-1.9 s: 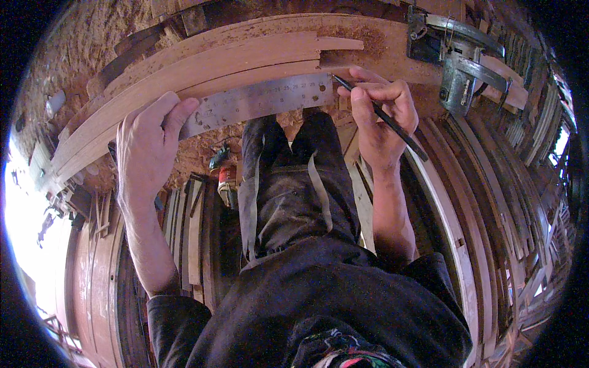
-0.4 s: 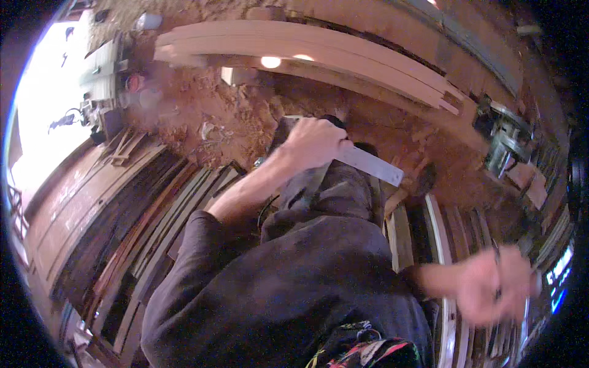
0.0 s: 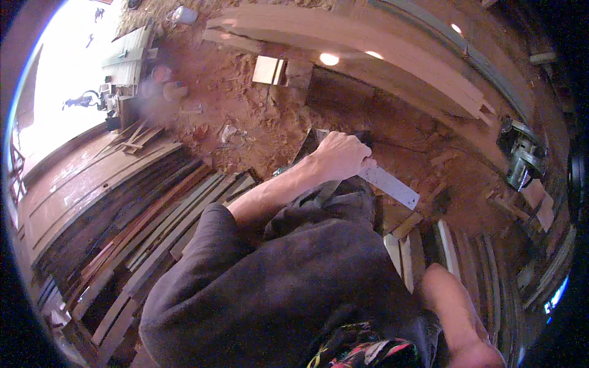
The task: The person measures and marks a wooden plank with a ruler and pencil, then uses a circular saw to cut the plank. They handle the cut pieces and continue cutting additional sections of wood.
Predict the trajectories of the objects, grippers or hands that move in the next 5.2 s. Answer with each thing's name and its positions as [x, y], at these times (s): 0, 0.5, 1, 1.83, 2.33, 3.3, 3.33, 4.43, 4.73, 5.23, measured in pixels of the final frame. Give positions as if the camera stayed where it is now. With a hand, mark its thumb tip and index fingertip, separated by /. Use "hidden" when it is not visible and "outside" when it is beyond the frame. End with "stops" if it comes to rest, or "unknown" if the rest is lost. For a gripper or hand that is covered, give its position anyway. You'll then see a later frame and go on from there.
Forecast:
steel try square ruler with black handle: [379, 179] [296, 175] [202, 70] [204, 28] [201, 30] [198, 30] [198, 30] [203, 29] stops
black pencil: hidden hidden hidden [210, 42] [253, 26] [251, 20] [252, 21] [267, 16] [270, 18] [265, 13]
left hand: [371, 164]/[356, 162] [297, 160]/[289, 159] [186, 71]/[183, 78] [195, 24]/[194, 28] [193, 27]/[189, 32] [191, 28]/[186, 31] [191, 28]/[186, 31] [194, 28]/[194, 26] stops

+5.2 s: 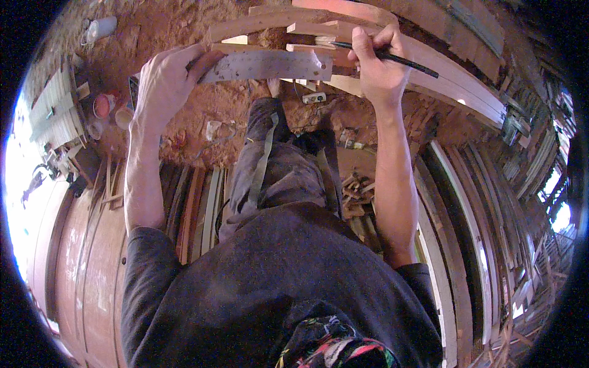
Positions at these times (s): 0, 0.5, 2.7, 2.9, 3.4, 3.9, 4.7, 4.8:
steel try square ruler with black handle: [256, 64] [346, 70] [502, 165] [516, 142] [518, 127] stops
black pencil: [387, 56] [422, 158] hidden hidden [515, 131] [514, 124] [516, 131] [516, 131]
left hand: [210, 56]/[200, 51] [274, 86]/[268, 94] [549, 248]/[556, 248] [545, 184]/[548, 174] [516, 123]/[510, 121] [517, 126]/[516, 124] [506, 140]/[505, 140] [503, 142]/[502, 143]
right hand: [350, 31]/[366, 47] [411, 136]/[400, 138] [486, 167]/[486, 165] [500, 148]/[503, 146] [511, 131]/[513, 129] [512, 123]/[513, 121] [520, 134]/[515, 133] [521, 135]/[516, 134]

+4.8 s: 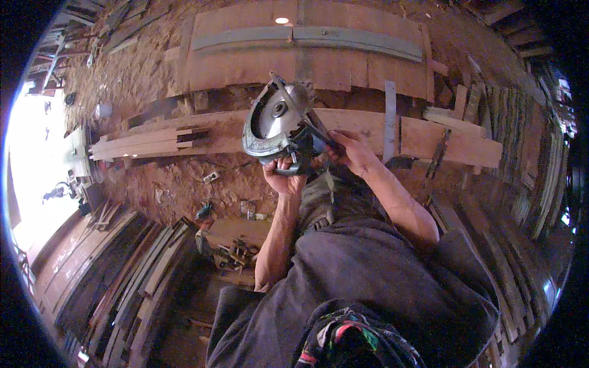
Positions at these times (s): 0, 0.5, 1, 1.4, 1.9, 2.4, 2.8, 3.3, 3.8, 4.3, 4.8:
circular saw: [282, 124] [302, 130] [293, 129] [298, 130] [299, 125] [299, 134] [294, 137] [294, 136] [295, 134] [295, 136] [300, 133]
long pincers with orange bands: [440, 152] [440, 152] [440, 152] [440, 152] [443, 152] [319, 204] [280, 212] [271, 211] [270, 209] [270, 212] [274, 209]
left hand: [269, 163]/[273, 165] [289, 162]/[301, 156] [264, 147]/[270, 141] [263, 148]/[266, 147] [264, 152]/[268, 167] [271, 150]/[284, 163] [280, 147]/[290, 163] [282, 148]/[291, 160] [283, 151]/[299, 157] [284, 138]/[282, 131] [292, 131]/[283, 134]
right hand: [329, 131]/[324, 136] [332, 122]/[330, 125] [320, 136]/[320, 137] [387, 129]/[390, 132] [435, 152]/[442, 145] [337, 237]/[335, 218] [296, 245]/[293, 226] [282, 240]/[285, 223] [281, 239]/[284, 222] [279, 237]/[281, 220] [281, 235]/[277, 204]

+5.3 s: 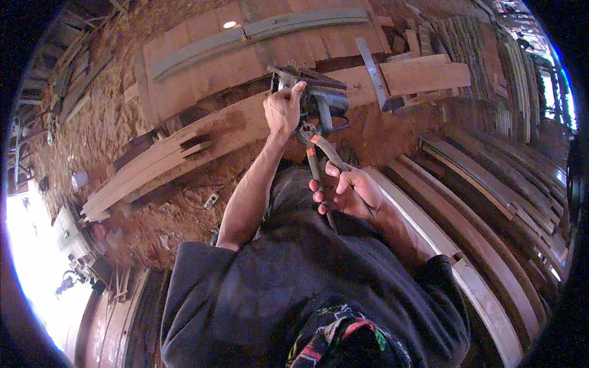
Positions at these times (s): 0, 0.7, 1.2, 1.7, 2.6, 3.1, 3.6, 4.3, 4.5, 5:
steel try square ruler with black handle: [375, 75] [375, 75] [375, 75] [370, 71] [371, 74] [373, 28] [297, 27] [288, 44] stops
long pincers with orange bands: [325, 164] [331, 168] [357, 84] [348, 85] stops
left hand: [303, 81]/[288, 106] [300, 83]/[290, 105] [295, 82]/[285, 107] [285, 89]/[281, 113] [289, 90]/[286, 107] [300, 89]/[295, 108] stops
right hand: [339, 190]/[330, 172] [355, 194]/[347, 174] [352, 100]/[356, 89] [368, 97]/[376, 88] [370, 108]/[377, 98] [386, 59]/[379, 50] [311, 20]/[317, 3] [300, 27]/[301, 2] stops

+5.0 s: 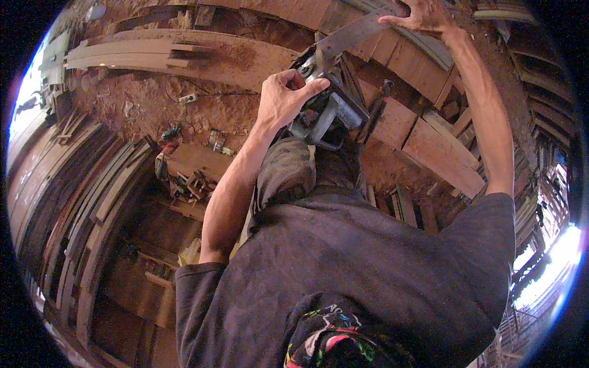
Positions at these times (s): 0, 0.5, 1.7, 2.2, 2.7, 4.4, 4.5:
steel try square ruler with black handle: [357, 31] [360, 32] [387, 18] [436, 128] [432, 143] stops
long pincers with orange bands: [375, 110] [375, 110] [375, 110] [375, 110] [375, 110] [245, 210] [247, 210]
left hand: [326, 84]/[301, 95] [327, 83]/[301, 94] [317, 80]/[302, 91] [296, 90]/[291, 92] [276, 102]/[284, 91] [289, 120]/[304, 115] [289, 119]/[304, 114]
right hand: [384, 27]/[412, 10] [385, 26]/[416, 8] [412, 25]/[436, 28] [429, 136]/[433, 140] [398, 131]/[411, 129] [254, 230]/[262, 205] [257, 229]/[265, 207]

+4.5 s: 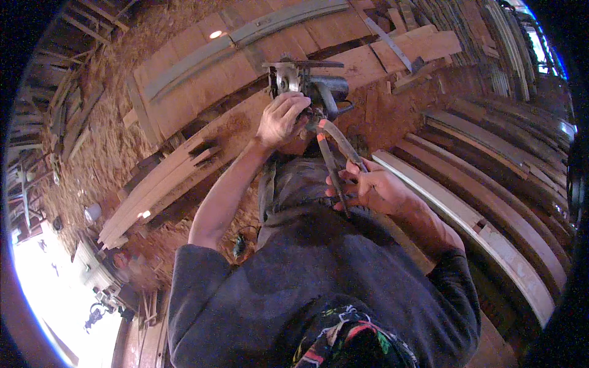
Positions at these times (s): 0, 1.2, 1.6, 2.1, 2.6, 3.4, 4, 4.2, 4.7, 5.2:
long pincers with orange bands: [336, 155] [317, 150] [318, 147] [324, 148] [359, 135] [375, 60] [379, 70] [379, 70] hidden hidden
left hand: [305, 118]/[309, 101] [303, 109]/[326, 102] [301, 107]/[318, 103] [299, 104]/[317, 108] [296, 105]/[315, 108] [252, 146]/[264, 139] [250, 180]/[250, 172] [232, 189]/[234, 185] [235, 200]/[231, 199] [238, 202]/[234, 200]
right hand: [361, 191]/[349, 170] [359, 162]/[346, 165] [372, 178]/[359, 166] [367, 181]/[361, 166] [377, 172]/[358, 157] [368, 85]/[373, 74] [285, 249]/[291, 247] [290, 241]/[299, 243] [322, 215]/[330, 219] [305, 214]/[312, 216]

